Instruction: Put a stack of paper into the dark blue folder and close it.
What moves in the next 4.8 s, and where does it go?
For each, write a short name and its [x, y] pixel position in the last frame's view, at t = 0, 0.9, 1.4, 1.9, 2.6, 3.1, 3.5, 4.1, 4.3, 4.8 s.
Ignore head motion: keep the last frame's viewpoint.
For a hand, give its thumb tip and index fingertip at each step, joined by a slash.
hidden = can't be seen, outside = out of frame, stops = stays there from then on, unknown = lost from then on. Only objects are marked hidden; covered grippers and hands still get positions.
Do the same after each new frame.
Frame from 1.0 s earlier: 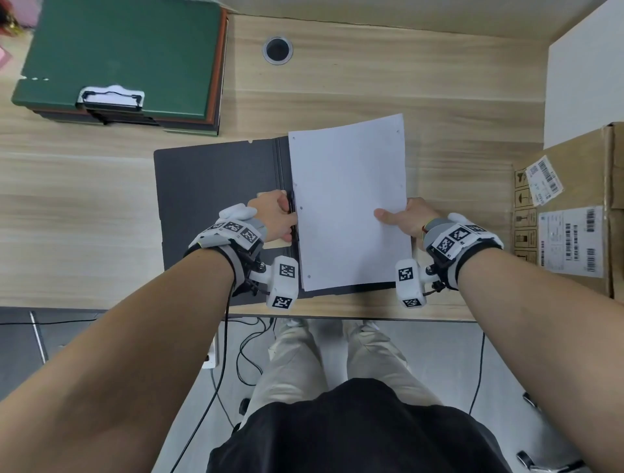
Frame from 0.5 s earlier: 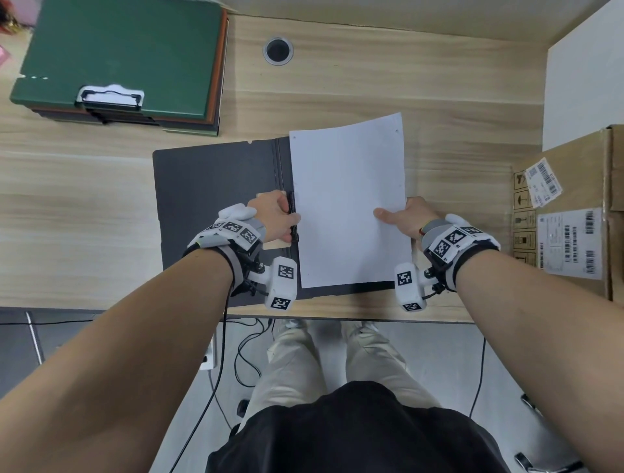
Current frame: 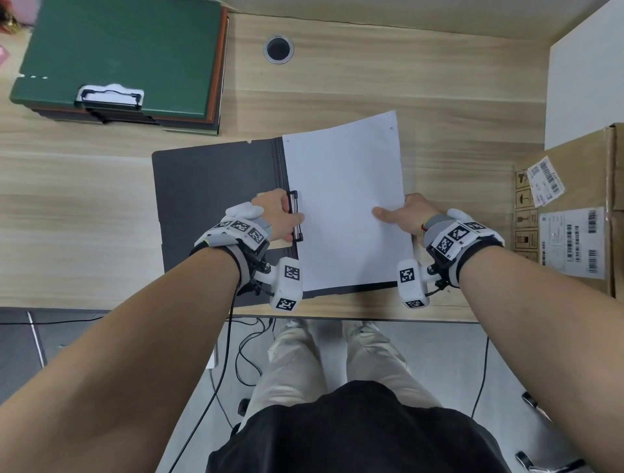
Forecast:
dark blue folder: [277, 216] [278, 216] [279, 215] [280, 218] [245, 217] [351, 212] [351, 217] [147, 45] [113, 44] [117, 47]
left hand: [301, 213]/[288, 212] [311, 217]/[292, 211] [300, 213]/[290, 212] [293, 211]/[254, 195] [177, 159]/[169, 195] [321, 193]/[286, 191] [338, 197]/[305, 210] [94, 57]/[89, 95] [81, 67]/[77, 95] [31, 48]/[8, 80]
right hand: [373, 208]/[397, 210] [381, 215]/[396, 221] [385, 213]/[402, 215] [361, 193]/[375, 176] [270, 212]/[295, 185] [395, 142]/[386, 168] [389, 203]/[396, 202] [263, 68]/[271, 81] [203, 52]/[207, 39] [182, 58]/[211, 72]

